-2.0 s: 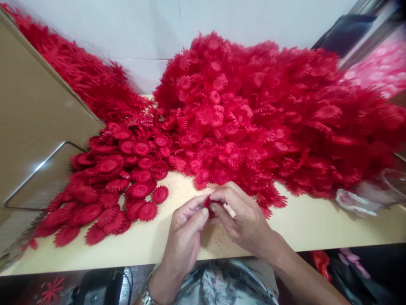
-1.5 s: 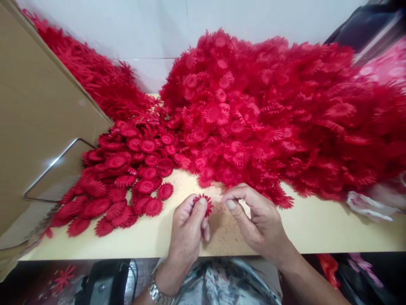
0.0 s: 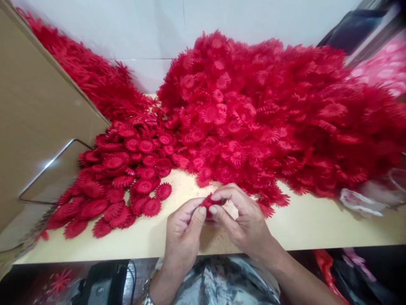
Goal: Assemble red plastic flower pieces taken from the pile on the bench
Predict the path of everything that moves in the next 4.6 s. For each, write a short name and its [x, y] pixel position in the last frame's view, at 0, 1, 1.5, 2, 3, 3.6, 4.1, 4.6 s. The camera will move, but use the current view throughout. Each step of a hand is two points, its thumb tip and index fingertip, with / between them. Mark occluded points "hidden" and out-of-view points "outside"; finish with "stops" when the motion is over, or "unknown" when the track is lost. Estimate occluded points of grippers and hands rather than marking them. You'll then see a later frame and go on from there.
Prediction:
stack of red plastic flower pieces: [211, 206] [218, 207] [211, 206] [210, 199] [209, 202] [208, 212] [210, 214] [210, 216]
left hand: [206, 207]/[212, 202] [221, 212]/[218, 215] [217, 205]/[216, 210] [216, 192]/[212, 195] [209, 203]/[214, 216] [206, 202]/[200, 228] [205, 209]/[207, 228] [204, 211]/[206, 229]
right hand: [216, 205]/[213, 200] [224, 193]/[230, 218] [221, 203]/[214, 207] [284, 113]/[275, 111] [219, 203]/[214, 211] [209, 217]/[213, 210] [216, 211]/[219, 224] [218, 212]/[221, 223]

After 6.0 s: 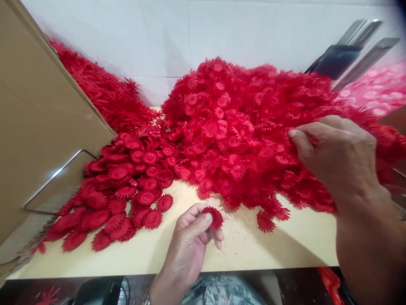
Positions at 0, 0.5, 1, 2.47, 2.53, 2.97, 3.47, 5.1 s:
stack of red plastic flower pieces: [213, 218] [211, 229] [216, 226] [205, 214] [204, 213] [216, 220] [218, 221] [202, 203]
left hand: [212, 214]/[213, 216] [212, 212]/[209, 234] [221, 227]/[222, 235] unknown
right hand: [296, 134]/[291, 144] [219, 225]/[222, 229] [225, 222]/[224, 230] [304, 138]/[292, 141] [296, 150]/[285, 152] [218, 221]/[223, 223] [227, 219]/[224, 226] [286, 130]/[278, 134]

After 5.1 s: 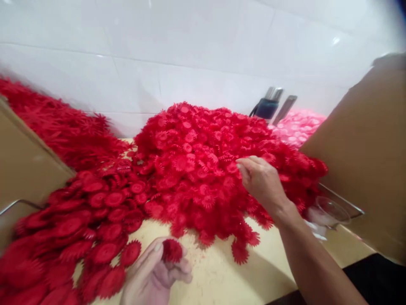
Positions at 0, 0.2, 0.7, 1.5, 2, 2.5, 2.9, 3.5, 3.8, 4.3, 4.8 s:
stack of red plastic flower pieces: [171, 251] [178, 253] [181, 272] [187, 270] [191, 268] [191, 269] [189, 279] [190, 264] [190, 264] [177, 267] [178, 273]
left hand: [173, 244]/[176, 251] [183, 244]/[181, 255] [179, 254]/[176, 282] [184, 270]/[184, 268] [191, 274]/[190, 265] [192, 261]/[190, 278] [190, 273]/[191, 284] [191, 266]/[188, 288] [183, 268]/[181, 290] [174, 262]/[175, 261] [184, 262]/[179, 272]
right hand: [242, 164]/[237, 167] [240, 184]/[234, 179] [178, 279]/[184, 278] [190, 267]/[185, 264] [196, 260]/[198, 281] [196, 259]/[197, 274] [195, 272]/[189, 275] [201, 257]/[196, 264] [211, 246]/[206, 254] [263, 155]/[256, 155] [230, 218]/[217, 211]

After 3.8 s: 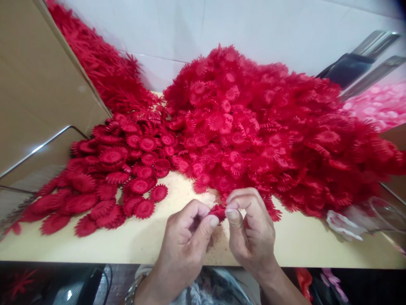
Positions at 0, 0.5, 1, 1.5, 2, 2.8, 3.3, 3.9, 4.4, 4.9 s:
stack of red plastic flower pieces: [217, 213] [204, 212] [203, 216] [203, 226] [204, 226] [241, 221] [250, 223] [242, 220] [245, 223] [242, 231]
left hand: [210, 214]/[205, 229] [201, 207]/[201, 207] [210, 210]/[203, 216] [206, 209]/[200, 231] [209, 222]/[208, 230] [241, 227]/[243, 214] [254, 227]/[249, 219] [239, 221]/[239, 223] [241, 230]/[242, 226] [237, 226]/[244, 236]
right hand: [243, 204]/[237, 209] [331, 125]/[317, 125] [267, 184]/[257, 174] [216, 219]/[211, 220] [211, 229]/[209, 221] [245, 219]/[240, 230] [256, 212]/[255, 234] [254, 225]/[247, 233] [249, 227]/[245, 236] [247, 235]/[248, 248]

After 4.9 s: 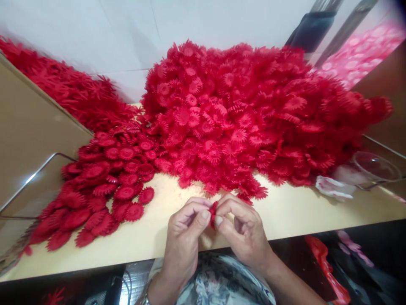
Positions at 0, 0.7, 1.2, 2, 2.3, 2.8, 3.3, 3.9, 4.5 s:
stack of red plastic flower pieces: [213, 213] [211, 212] [207, 211] [202, 214] [196, 211] [193, 211] [169, 204] [197, 209] [197, 202]
left hand: [209, 210]/[214, 217] [205, 212]/[210, 213] [206, 209]/[208, 214] [196, 210]/[199, 226] [191, 212]/[198, 226] [186, 201]/[190, 214] [161, 194]/[166, 207] [193, 197]/[200, 211] [197, 204]/[198, 205]
right hand: [219, 217]/[219, 228] [212, 209]/[212, 211] [212, 209]/[209, 219] [205, 212]/[202, 215] [204, 214]/[198, 214] [211, 211]/[202, 215] [258, 143]/[254, 139] [195, 203]/[197, 207] [200, 204]/[202, 220]

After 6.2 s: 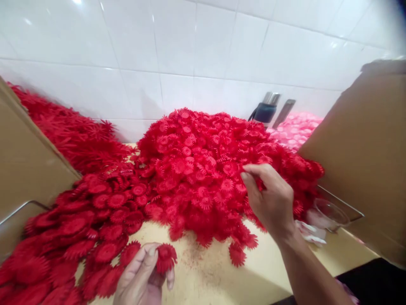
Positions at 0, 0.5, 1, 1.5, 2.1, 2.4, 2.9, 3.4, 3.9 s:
stack of red plastic flower pieces: [165, 258] [192, 261] [189, 267] [185, 265] [183, 281] [182, 283] [139, 277] [170, 286] hidden
left hand: [160, 247]/[159, 254] [187, 247]/[193, 260] [189, 259]/[190, 265] [186, 262]/[185, 288] [175, 261]/[177, 275] [172, 271]/[179, 280] [140, 259]/[144, 272] [175, 257]/[181, 260] [189, 266]/[187, 277]
right hand: [246, 176]/[242, 175] [196, 258]/[196, 273] [201, 266]/[194, 261] [191, 278]/[194, 280] [197, 280]/[191, 287] [189, 285]/[186, 279] [200, 266]/[199, 276] [198, 259]/[199, 270] [192, 266]/[194, 275]

